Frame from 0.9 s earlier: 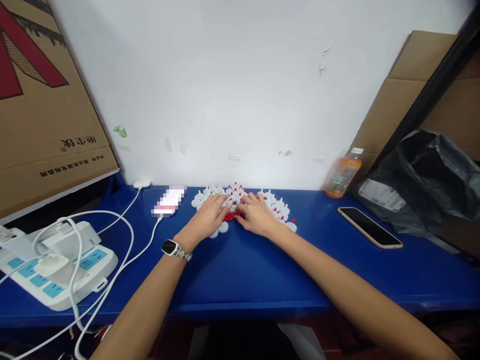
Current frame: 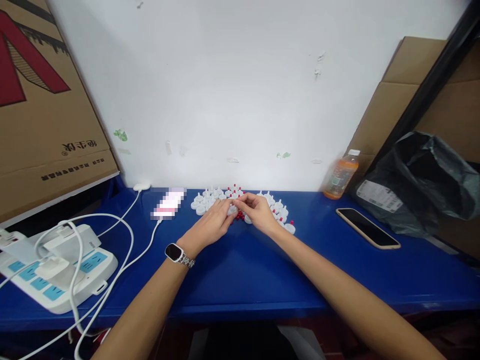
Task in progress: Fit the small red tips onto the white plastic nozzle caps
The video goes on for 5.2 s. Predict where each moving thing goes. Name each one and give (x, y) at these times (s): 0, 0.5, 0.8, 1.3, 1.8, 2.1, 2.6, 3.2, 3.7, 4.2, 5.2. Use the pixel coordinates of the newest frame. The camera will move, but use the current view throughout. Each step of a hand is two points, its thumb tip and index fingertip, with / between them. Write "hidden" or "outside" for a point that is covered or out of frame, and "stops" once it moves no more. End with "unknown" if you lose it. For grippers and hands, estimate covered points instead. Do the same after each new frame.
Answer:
white plastic nozzle cap: (232, 209) (230, 208) (229, 205) (227, 207) (228, 204) (231, 202) (231, 204) (242, 227) (247, 226) stops
white plastic nozzle cap: hidden hidden hidden hidden hidden hidden hidden hidden (228, 197) (217, 203) (230, 202)
small red tip: (233, 201) (231, 203) (230, 201) (232, 201) (234, 201) (236, 205) (240, 213) (243, 221) (251, 218) stops
left hand: (237, 214)/(240, 206) (235, 213)/(235, 194) (237, 209)/(236, 194) (238, 219)/(239, 198) (236, 209)/(234, 196) (236, 210)/(234, 196) (241, 211)/(239, 199) (231, 225)/(228, 226) (208, 200)/(210, 204) (223, 207)/(224, 198) (232, 205)/(230, 208)
right hand: (234, 201)/(236, 205) (232, 202)/(238, 206) (231, 201)/(240, 208) (227, 204)/(238, 211) (236, 197)/(237, 202) (237, 202)/(241, 212) (235, 200)/(234, 210) (247, 223)/(248, 224) (225, 199)/(226, 198) (222, 195)/(223, 202) (239, 196)/(238, 197)

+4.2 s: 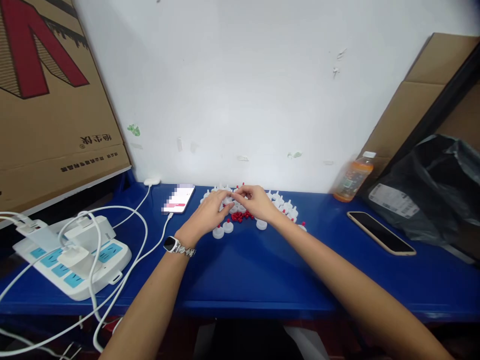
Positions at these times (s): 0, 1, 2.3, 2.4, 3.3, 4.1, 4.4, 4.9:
white plastic nozzle cap: (228, 200) (242, 200) hidden hidden (267, 225) stops
white plastic nozzle cap: hidden hidden (222, 201) (221, 203) (236, 203) stops
left hand: (234, 204)/(235, 196) (245, 203)/(241, 206) (225, 204)/(229, 202) (225, 204)/(229, 203) (240, 205)/(240, 201) (241, 205)/(239, 204) stops
right hand: (234, 193)/(234, 199) (252, 194)/(250, 195) (256, 221)/(256, 222) (257, 217)/(257, 216) (244, 195)/(241, 205) (248, 215)/(249, 213) (247, 214)/(249, 215) (247, 208)/(248, 210)

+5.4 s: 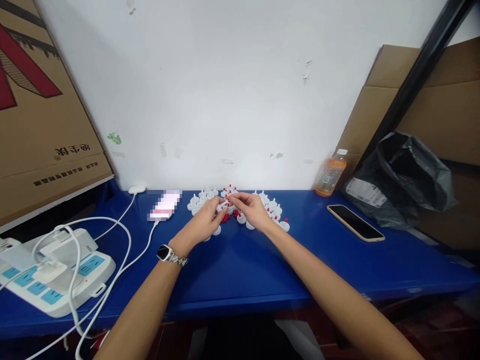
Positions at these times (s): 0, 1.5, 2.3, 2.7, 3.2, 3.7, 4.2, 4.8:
white plastic nozzle cap: hidden (217, 202) (219, 207) (220, 209) (223, 210) (225, 205) (226, 206) hidden
left hand: (227, 209)/(228, 205) (223, 226)/(216, 223) (225, 212)/(226, 208) (228, 211)/(226, 211) (232, 215)/(230, 214) (230, 211)/(228, 198) (232, 211)/(232, 196) (200, 213)/(203, 211)
right hand: (230, 199)/(226, 200) (220, 197)/(217, 198) (226, 203)/(225, 205) (242, 219)/(243, 222) (238, 217)/(238, 215) (230, 200)/(232, 202) (227, 197)/(236, 204) (212, 197)/(210, 197)

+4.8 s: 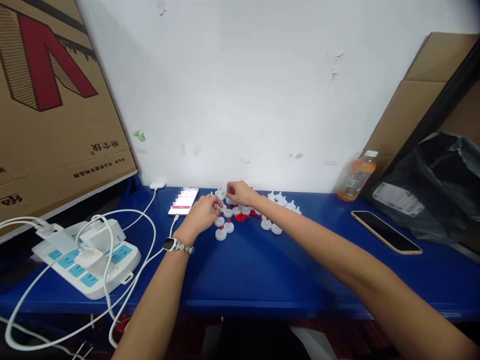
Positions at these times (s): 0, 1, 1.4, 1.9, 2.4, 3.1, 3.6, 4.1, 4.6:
white plastic nozzle cap: (228, 198) (217, 202) (239, 207) (242, 209) (244, 209) (249, 209) (252, 215) hidden hidden
left hand: (219, 210)/(222, 209) (221, 205)/(218, 203) (245, 211)/(242, 210) (249, 213)/(245, 214) (252, 213)/(250, 213) (254, 214)/(256, 202) (242, 200)/(239, 187) (239, 222)/(234, 223) (227, 207)/(225, 209)
right hand: (230, 195)/(228, 195) (223, 199)/(222, 201) (253, 209)/(253, 212) (254, 212)/(253, 212) (250, 205)/(255, 205) (253, 202)/(260, 206) (253, 210)/(259, 213) (252, 210)/(253, 209) (227, 191)/(227, 192)

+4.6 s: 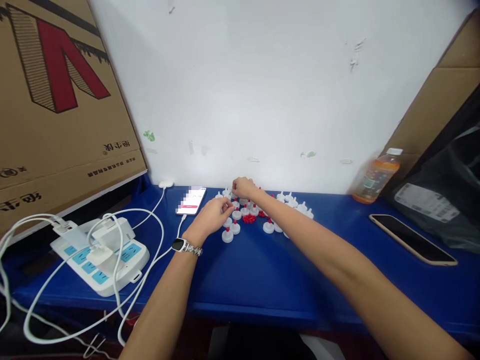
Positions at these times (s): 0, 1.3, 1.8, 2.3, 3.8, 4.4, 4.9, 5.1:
white plastic nozzle cap: (234, 195) (248, 206) (257, 204) (251, 186) hidden hidden hidden hidden
white plastic nozzle cap: hidden hidden hidden hidden (243, 204) (255, 211) stops
small red tip: hidden (260, 200) (261, 197) (253, 180) hidden hidden hidden hidden
left hand: (235, 207)/(233, 209) (252, 210)/(252, 203) (261, 210)/(263, 198) (243, 202)/(240, 191) (251, 208)/(251, 199) (262, 216)/(261, 213) (260, 213)/(259, 201) (260, 212)/(259, 200)
right hand: (235, 190)/(234, 191) (260, 199)/(260, 203) (262, 194)/(267, 201) (255, 182)/(256, 183) (247, 197)/(250, 198) (269, 221)/(272, 219) (263, 199)/(264, 200) (257, 199)/(259, 202)

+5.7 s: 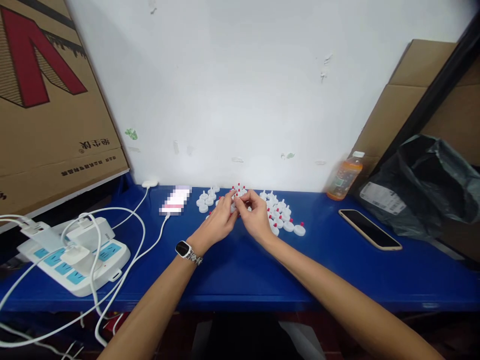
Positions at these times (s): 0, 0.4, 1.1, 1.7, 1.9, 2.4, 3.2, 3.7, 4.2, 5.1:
white plastic nozzle cap: (234, 206) (231, 188) hidden hidden hidden hidden hidden hidden hidden hidden
white plastic nozzle cap: hidden hidden (216, 189) (224, 204) (228, 206) (226, 207) (237, 211) (236, 210) hidden hidden
white plastic nozzle cap: hidden hidden hidden hidden hidden hidden hidden hidden (224, 187) (220, 201)
small red tip: hidden hidden (241, 226) (241, 226) (241, 226) (236, 232) (244, 203) (238, 200) hidden hidden
left hand: (239, 210)/(238, 192) (221, 200)/(218, 188) (214, 205)/(214, 209) (229, 207)/(229, 199) (233, 209)/(230, 207) (230, 211)/(228, 210) (241, 217)/(242, 213) (243, 214)/(246, 199) (215, 199)/(216, 196) (225, 204)/(224, 195)
right hand: (237, 200)/(240, 206) (230, 179)/(230, 179) (217, 186)/(218, 184) (227, 196)/(229, 202) (236, 211)/(237, 211) (233, 231)/(237, 229) (240, 203)/(245, 209) (240, 200)/(243, 208) (227, 182)/(225, 184) (222, 193)/(223, 197)

